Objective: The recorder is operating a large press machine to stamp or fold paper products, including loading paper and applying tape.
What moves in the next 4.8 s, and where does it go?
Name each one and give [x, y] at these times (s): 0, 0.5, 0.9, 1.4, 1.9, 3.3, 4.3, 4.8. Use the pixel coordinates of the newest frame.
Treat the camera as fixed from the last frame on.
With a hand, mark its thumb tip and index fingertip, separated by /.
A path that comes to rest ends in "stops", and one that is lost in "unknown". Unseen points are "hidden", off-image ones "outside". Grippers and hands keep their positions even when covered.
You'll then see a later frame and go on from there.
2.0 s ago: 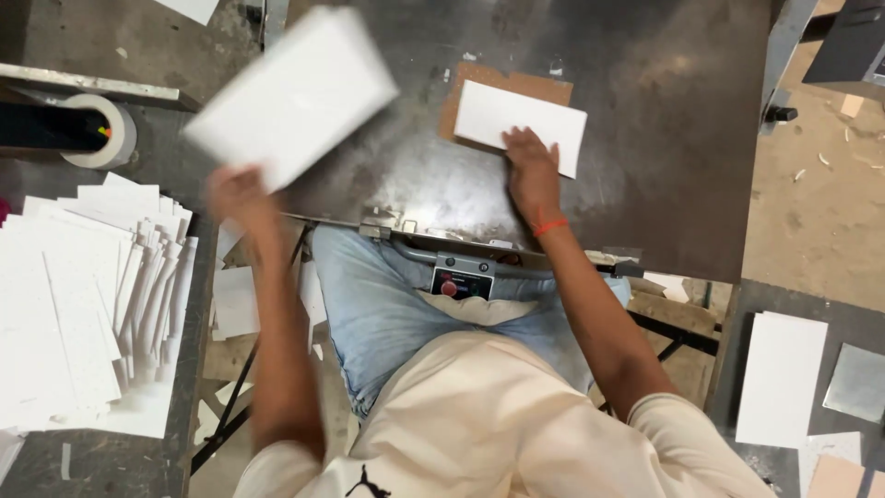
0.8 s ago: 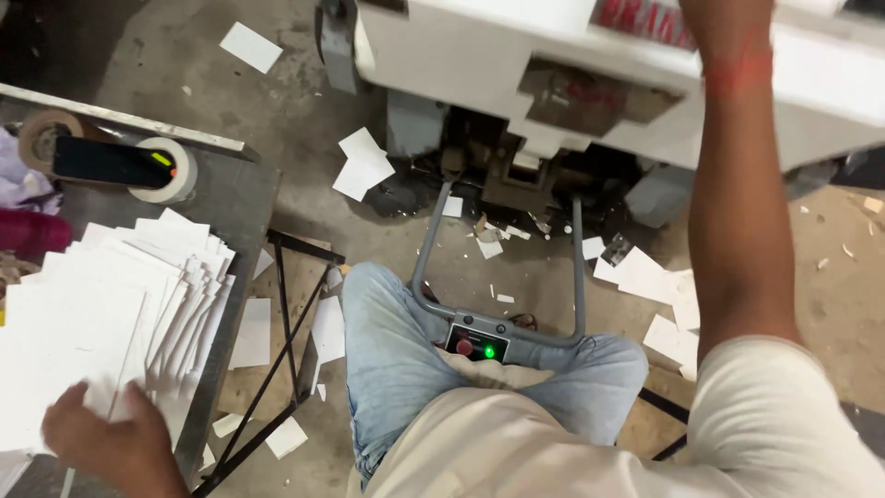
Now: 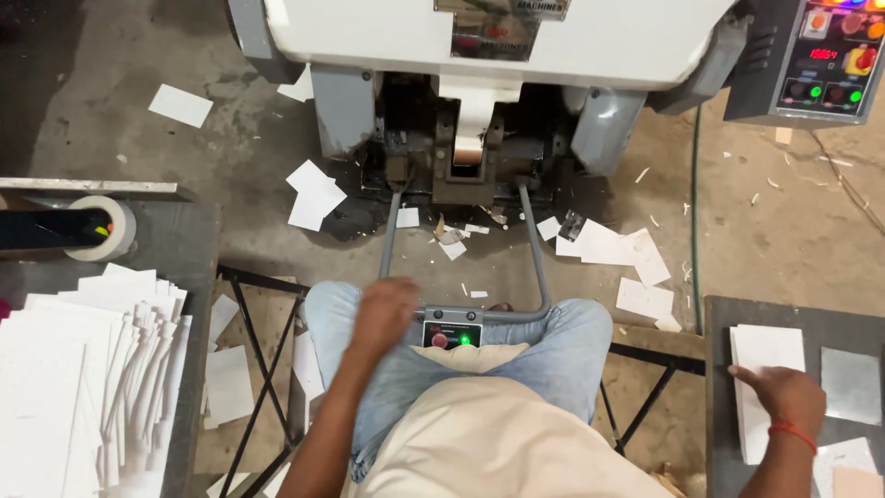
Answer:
white paper sheet: hidden [466, 37] [465, 157] [474, 159] [46, 351] [41, 401] stops
white paper sheet: [772, 387] [766, 390] [765, 390] [775, 322] [472, 168] [467, 126] hidden hidden
white paper sheet: hidden hidden hidden hidden [725, 352] [725, 352] [774, 389] [776, 395]
left hand: [410, 304]/[409, 291] [440, 203]/[441, 204] [411, 155]/[398, 152] [427, 158]/[412, 151] [22, 407]/outside [110, 370]/[60, 376] [254, 288]/[225, 280] [177, 329]/[124, 325]
right hand: [732, 368]/[759, 385] [736, 401]/[741, 402] [740, 399]/[754, 391] [762, 347]/[754, 332] [477, 195]/[463, 183] [469, 145]/[481, 130] [732, 394]/[762, 396] [736, 392]/[754, 393]

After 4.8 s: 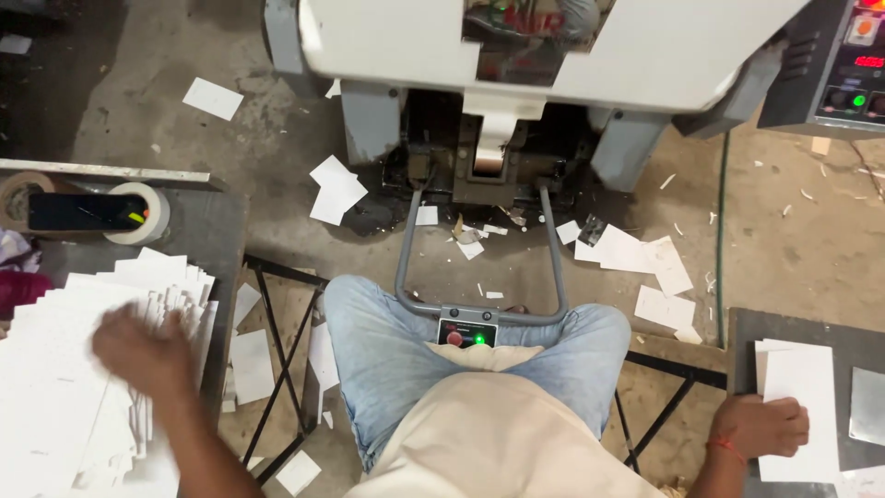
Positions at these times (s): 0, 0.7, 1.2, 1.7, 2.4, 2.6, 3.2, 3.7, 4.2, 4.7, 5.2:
white paper sheet: hidden [490, 142] [416, 140] [54, 358] [73, 349] stops
white paper sheet: [801, 412] [802, 394] [601, 189] [470, 141] [486, 143] [484, 146] [489, 107] stops
white paper sheet: hidden hidden [788, 391] [788, 391] [788, 391] [788, 391] [788, 391] [788, 391] [852, 434] [791, 406] [802, 405]
left hand: [196, 314]/[147, 308] [441, 136]/[429, 131] [367, 172]/[361, 172] [47, 446]/[3, 464] [112, 346]/[92, 349] [119, 343]/[89, 346] [136, 341]/[96, 347] [406, 285]/[406, 280] [449, 310]/[450, 305] [454, 299]/[454, 294] [424, 99]/[429, 103]
right hand: [757, 408]/[777, 410] [787, 409]/[789, 401] [614, 222]/[612, 206] [471, 173]/[463, 163] [481, 172]/[493, 157] [482, 176]/[502, 156] [568, 176]/[570, 169] [748, 366]/[804, 385] [801, 439]/[795, 450] [753, 415]/[779, 414] [768, 408]/[790, 413]

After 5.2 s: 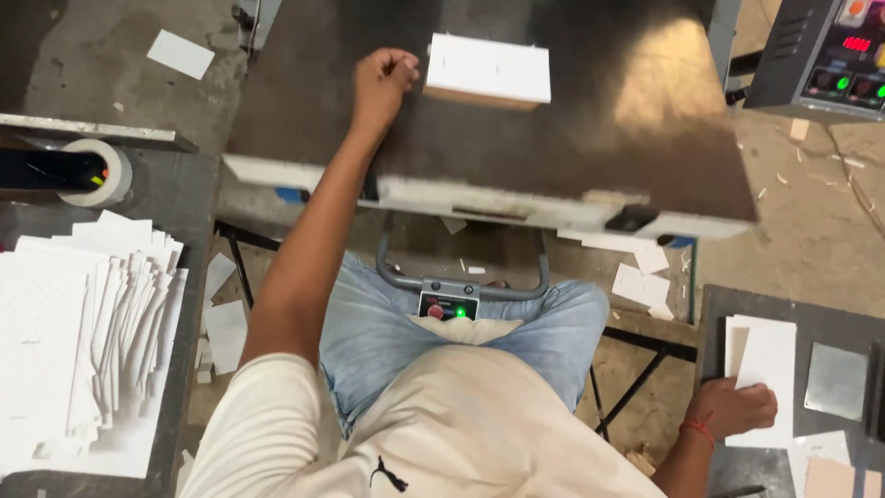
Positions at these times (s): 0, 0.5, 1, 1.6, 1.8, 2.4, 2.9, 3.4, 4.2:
white paper sheet: [488, 68] [469, 128] [475, 121] [476, 124] [481, 121] [89, 260] [57, 320] stops
white paper sheet: [765, 382] [774, 307] [657, 175] [655, 179] [654, 180] [634, 181] [522, 237] [504, 121] [466, 115]
left hand: [411, 67]/[416, 72] [435, 135]/[402, 122] [324, 145]/[318, 149] [424, 133]/[421, 131] [438, 127]/[424, 125] [54, 331]/[8, 342] [135, 300]/[112, 296] [487, 307]/[494, 288] [460, 309]/[460, 272]
right hand: [732, 384]/[752, 390] [768, 345]/[764, 336] [582, 188]/[617, 168] [636, 184]/[646, 183] [633, 181]/[644, 177] [613, 176]/[649, 171] [514, 276]/[517, 227] [531, 163]/[515, 145] [470, 145]/[471, 140]

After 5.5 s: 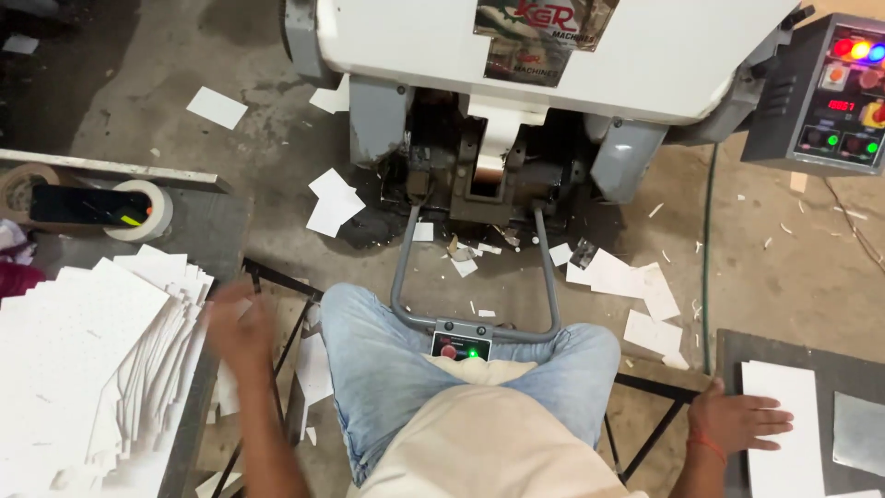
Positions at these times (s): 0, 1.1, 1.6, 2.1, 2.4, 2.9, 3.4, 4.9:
white paper sheet: hidden [497, 131] [486, 179] [100, 302] [66, 363] [88, 353] [89, 360] [89, 360]
white paper sheet: [784, 429] [786, 427] [779, 333] [509, 186] [484, 169] [482, 164] [490, 175] hidden
white paper sheet: hidden hidden hidden [756, 382] [756, 382] [756, 382] [756, 382] [795, 405]
left hand: [259, 308]/[254, 294] [456, 133]/[455, 137] [445, 176]/[421, 164] [85, 350]/[51, 360] [50, 443]/outside [69, 356]/[79, 367] [62, 361]/[74, 360] [308, 309]/[303, 300]
right hand: [727, 381]/[790, 406] [752, 417]/[769, 428] [777, 360]/[767, 345] [507, 213]/[492, 197] [475, 197]/[465, 185] [485, 182]/[480, 177] [485, 200]/[499, 176] [778, 407]/[781, 416]

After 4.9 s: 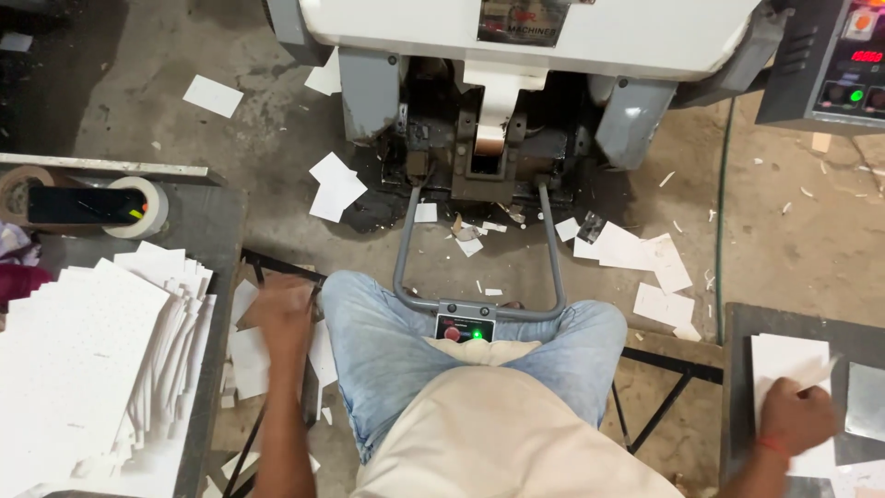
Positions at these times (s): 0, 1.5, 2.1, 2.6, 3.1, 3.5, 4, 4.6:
white paper sheet: hidden [493, 150] [75, 349] [98, 344] stops
white paper sheet: [799, 387] [769, 299] [487, 152] [485, 142] [486, 145] [495, 113] hidden hidden
white paper sheet: hidden hidden [771, 368] [771, 368] [771, 368] [771, 368] [771, 368] [812, 395]
left hand: [303, 296]/[297, 287] [446, 141]/[435, 138] [59, 404]/outside [104, 341]/[95, 337] [108, 339]/[98, 335] [117, 335]/[106, 337] [126, 347]/[92, 354] [237, 305]/[221, 301]
right hand: [781, 390]/[784, 398] [760, 311]/[753, 293] [490, 182]/[474, 167] [478, 171]/[474, 163] [482, 176]/[504, 151] [500, 125]/[518, 118] [703, 198]/[729, 194] [764, 373]/[794, 394]

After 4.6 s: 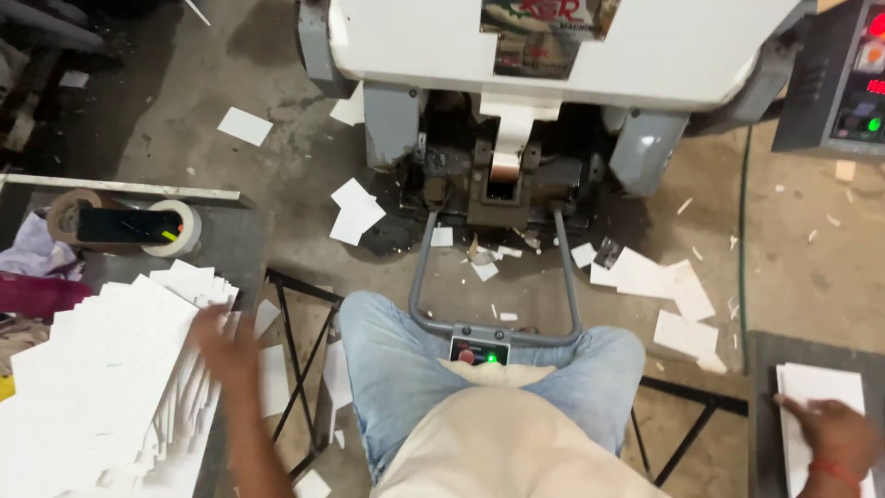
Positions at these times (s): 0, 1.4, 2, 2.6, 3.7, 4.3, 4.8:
white paper sheet: hidden [501, 169] [110, 324] [129, 334] stops
white paper sheet: [824, 422] [800, 406] [509, 177] [488, 155] [494, 92] hidden hidden
white paper sheet: hidden hidden [794, 398] [794, 398] [794, 398] [794, 398] [838, 426]
left hand: [246, 318]/[231, 313] [460, 163]/[442, 158] [88, 382]/[73, 393] [169, 349]/[141, 344] [191, 342]/[150, 335] [177, 364]/[144, 366] [455, 310]/[456, 308]
right hand: [775, 397]/[806, 420] [785, 408]/[777, 405] [516, 211]/[497, 189] [486, 186]/[479, 171] [540, 92]/[543, 77] [765, 373]/[818, 396] [801, 414]/[823, 421]

